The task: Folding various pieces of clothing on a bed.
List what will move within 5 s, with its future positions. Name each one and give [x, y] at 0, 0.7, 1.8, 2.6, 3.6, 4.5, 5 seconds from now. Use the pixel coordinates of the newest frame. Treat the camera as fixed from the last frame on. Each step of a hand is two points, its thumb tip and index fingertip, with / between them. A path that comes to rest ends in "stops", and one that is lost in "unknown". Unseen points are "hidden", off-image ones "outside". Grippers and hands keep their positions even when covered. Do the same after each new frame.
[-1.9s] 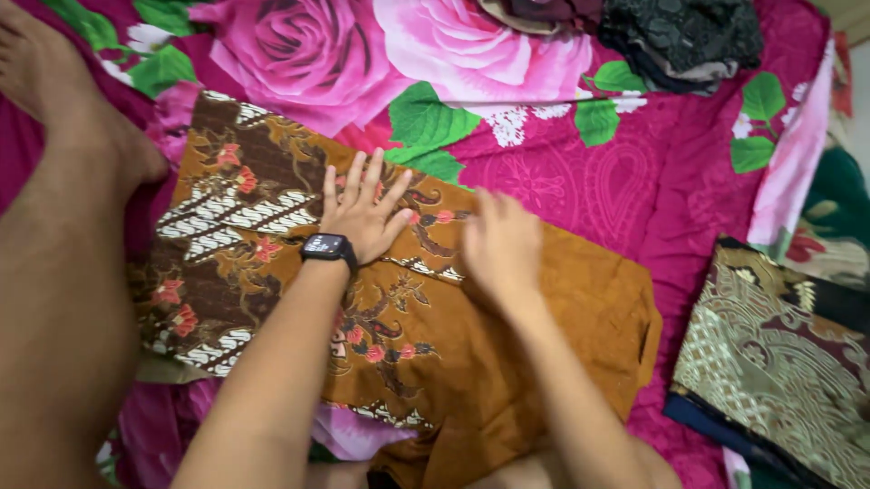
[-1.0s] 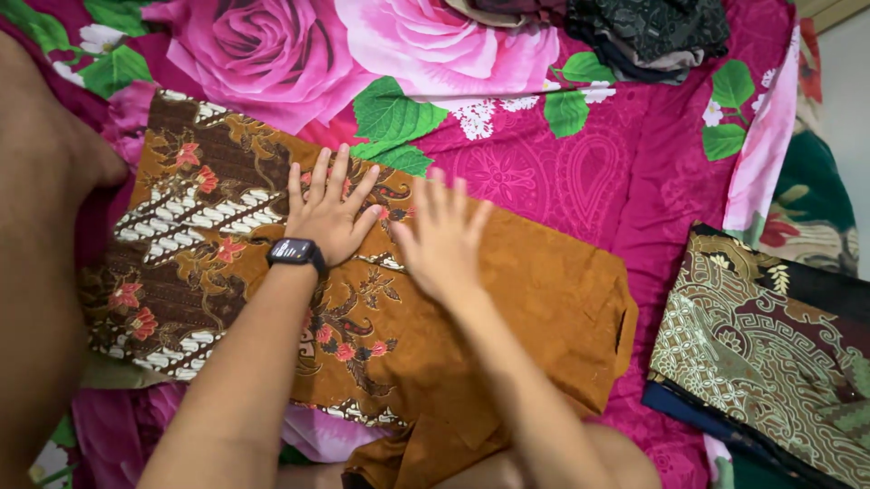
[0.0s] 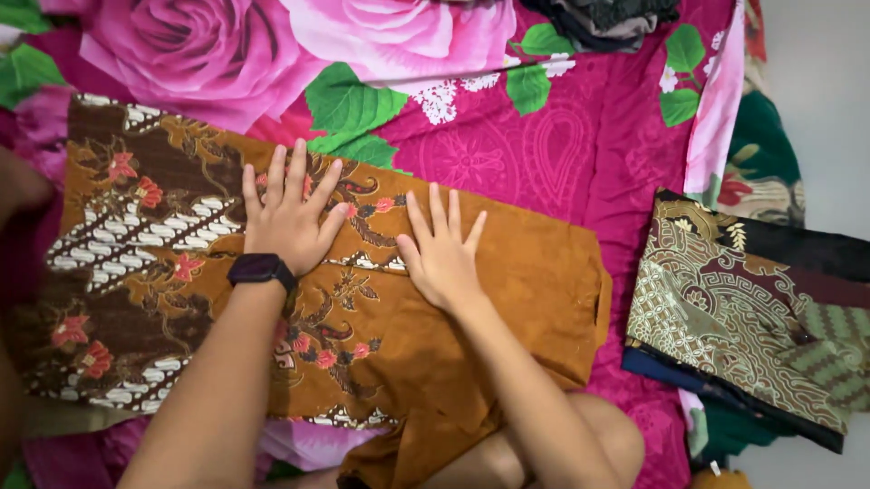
mustard-brown floral batik shirt: [333, 289] [333, 289] [333, 289] [333, 289] [333, 289] [356, 274] [341, 272]
left hand: [346, 209]/[338, 164] [345, 210]/[337, 164] [345, 204]/[338, 159] [344, 205]/[335, 160] [344, 205]/[334, 160] [450, 246]/[433, 255] [446, 248]/[424, 263]
right hand: [400, 240]/[413, 194] [393, 213]/[415, 170] [397, 232]/[405, 192] [414, 225]/[430, 193] [528, 267]/[562, 234] [541, 268]/[542, 259] [468, 353]/[464, 320]

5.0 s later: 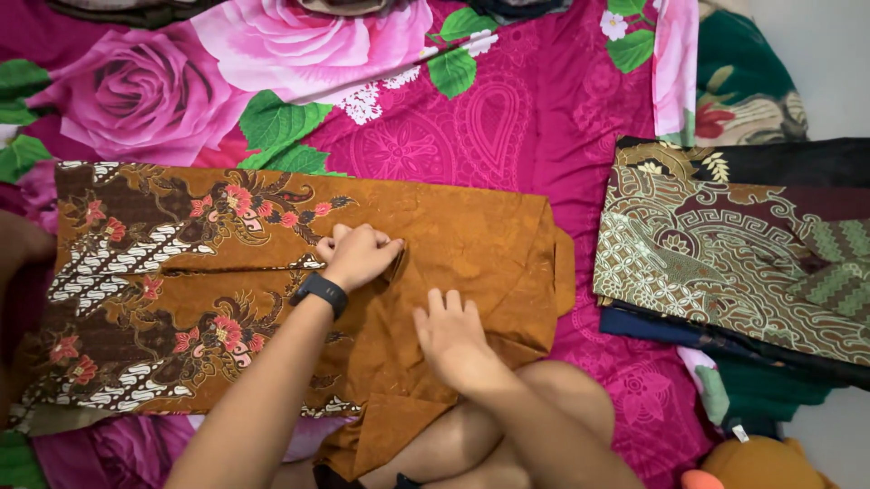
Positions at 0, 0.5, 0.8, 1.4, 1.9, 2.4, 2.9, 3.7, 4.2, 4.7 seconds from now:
mustard-brown floral batik shirt: [302, 283] [302, 285] [300, 282] [291, 286] [288, 278] [280, 279] [277, 284] [279, 280] [286, 277] [287, 273]
left hand: [401, 245]/[385, 263] [395, 246]/[380, 257] [390, 241]/[385, 241] [385, 254]/[388, 238] [389, 260]/[390, 241] [405, 313]/[408, 304] [409, 312]/[414, 292] [424, 310]/[422, 277] [434, 306]/[398, 250] [459, 312]/[446, 256]
right hand: [430, 341]/[423, 310] [481, 274]/[496, 273] [480, 294]/[500, 292] [490, 250]/[498, 226] [488, 263]/[500, 224] [476, 266]/[481, 243] [467, 266]/[461, 255] [457, 263]/[462, 257] [475, 229]/[477, 224] [502, 214]/[503, 213]

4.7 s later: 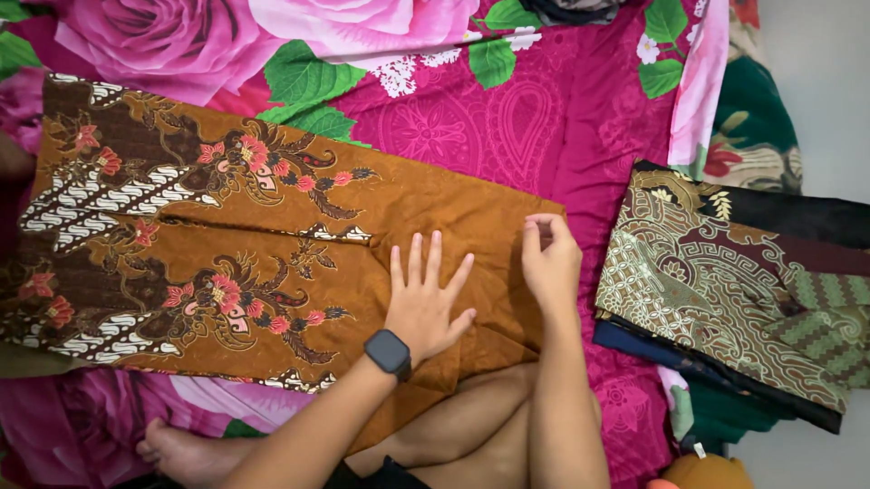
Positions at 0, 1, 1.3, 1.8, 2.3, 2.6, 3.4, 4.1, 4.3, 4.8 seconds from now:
mustard-brown floral batik shirt: [302, 244] [295, 250] [292, 253] [296, 248] [309, 249] [306, 251] [300, 255] [312, 260] [314, 265] [311, 271]
left hand: [473, 312]/[469, 255] [395, 315]/[391, 261] [343, 308]/[328, 262] [405, 269]/[406, 235] [434, 202]/[422, 185] [428, 213]/[422, 176] [447, 265]/[444, 216] [100, 273]/[8, 226] [78, 288]/outside [69, 306]/[73, 306]
right hand: [531, 222]/[531, 221] [433, 246]/[448, 211] [487, 268]/[502, 244] [494, 279]/[505, 273] [512, 219]/[533, 203] [519, 236]/[533, 207] [449, 243]/[467, 209] [440, 280]/[448, 268] [379, 398]/[388, 378] [391, 424]/[402, 409]

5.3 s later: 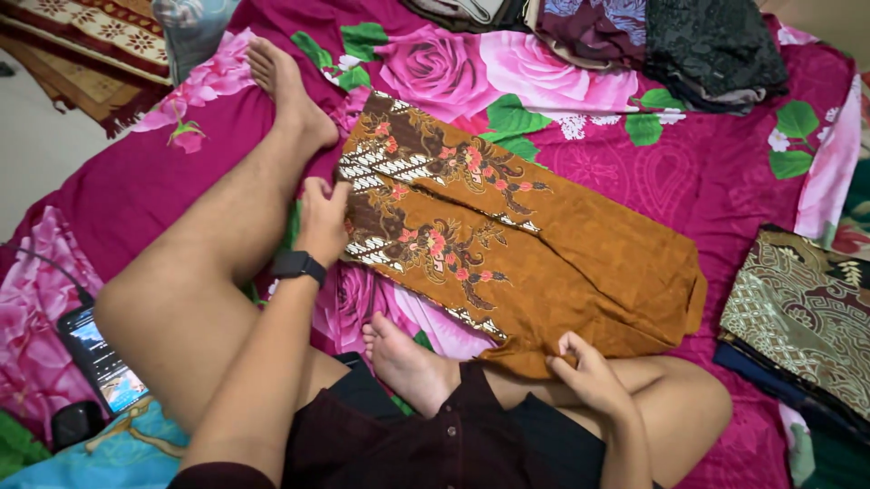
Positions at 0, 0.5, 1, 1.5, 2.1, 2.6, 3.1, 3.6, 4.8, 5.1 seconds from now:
mustard-brown floral batik shirt: [508, 242] [508, 243] [507, 243] [512, 243] [511, 243] [503, 238] [492, 225] [503, 217] [495, 201] [503, 190]
left hand: [331, 214]/[346, 186] [350, 214]/[328, 206] [354, 205]/[320, 200] [346, 218]/[348, 204] [340, 235]/[348, 219] [329, 238]/[345, 223] [329, 229]/[344, 215] [329, 202]/[335, 194] [347, 173]/[336, 165] [357, 159]/[343, 144]
right hand: [549, 359]/[563, 358] [550, 360]/[565, 359] [549, 357]/[563, 357] [549, 358]/[563, 358] [548, 359]/[562, 358] [547, 359]/[561, 357] [594, 329]/[596, 323] [641, 291]/[637, 284] [645, 271]/[655, 283] [659, 249]/[669, 252]

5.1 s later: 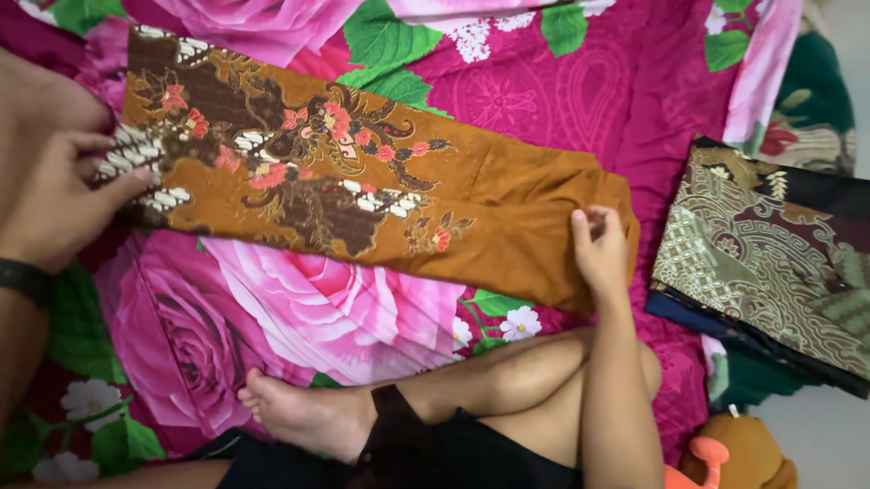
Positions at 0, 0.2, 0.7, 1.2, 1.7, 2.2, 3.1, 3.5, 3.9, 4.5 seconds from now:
mustard-brown floral batik shirt: [378, 177] [375, 177] [368, 175] [384, 193] [379, 188] [387, 198] [380, 177] [385, 181] [377, 183] [375, 189]
left hand: [140, 173]/[108, 149] [137, 178]/[85, 148] [133, 201]/[130, 191] [146, 203]/[139, 200] [173, 179]/[126, 154] [418, 199]/[417, 187] [516, 174]/[507, 141] [508, 153]/[506, 137] [489, 129]/[487, 118] [484, 142]/[480, 123]
right hand: [577, 213]/[587, 211] [581, 238]/[600, 239] [588, 279]/[584, 278] [611, 289]/[616, 292] [593, 192]/[606, 196] [575, 198]/[578, 193] [583, 179]/[578, 177] [578, 180]/[583, 170] [576, 182]/[595, 159] [518, 212]/[524, 188]

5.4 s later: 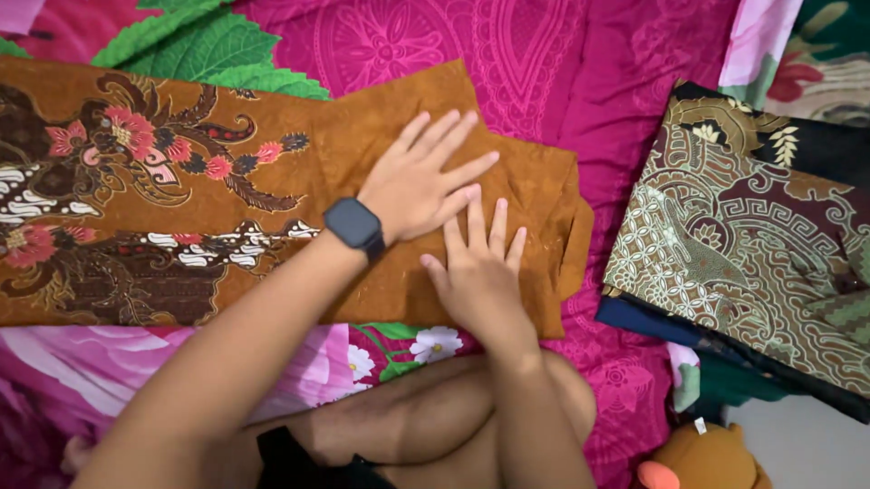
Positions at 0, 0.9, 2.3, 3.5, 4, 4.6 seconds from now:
mustard-brown floral batik shirt: [258, 206] [285, 234] [226, 249] [209, 256] [222, 258] [224, 226]
left hand: [474, 197]/[491, 156] [274, 321]/[254, 270] outside outside outside outside
right hand: [425, 262]/[450, 208] [440, 257]/[469, 194] [216, 203]/[215, 163] [97, 317]/[97, 298] [106, 307]/[106, 288] [107, 281]/[112, 262]

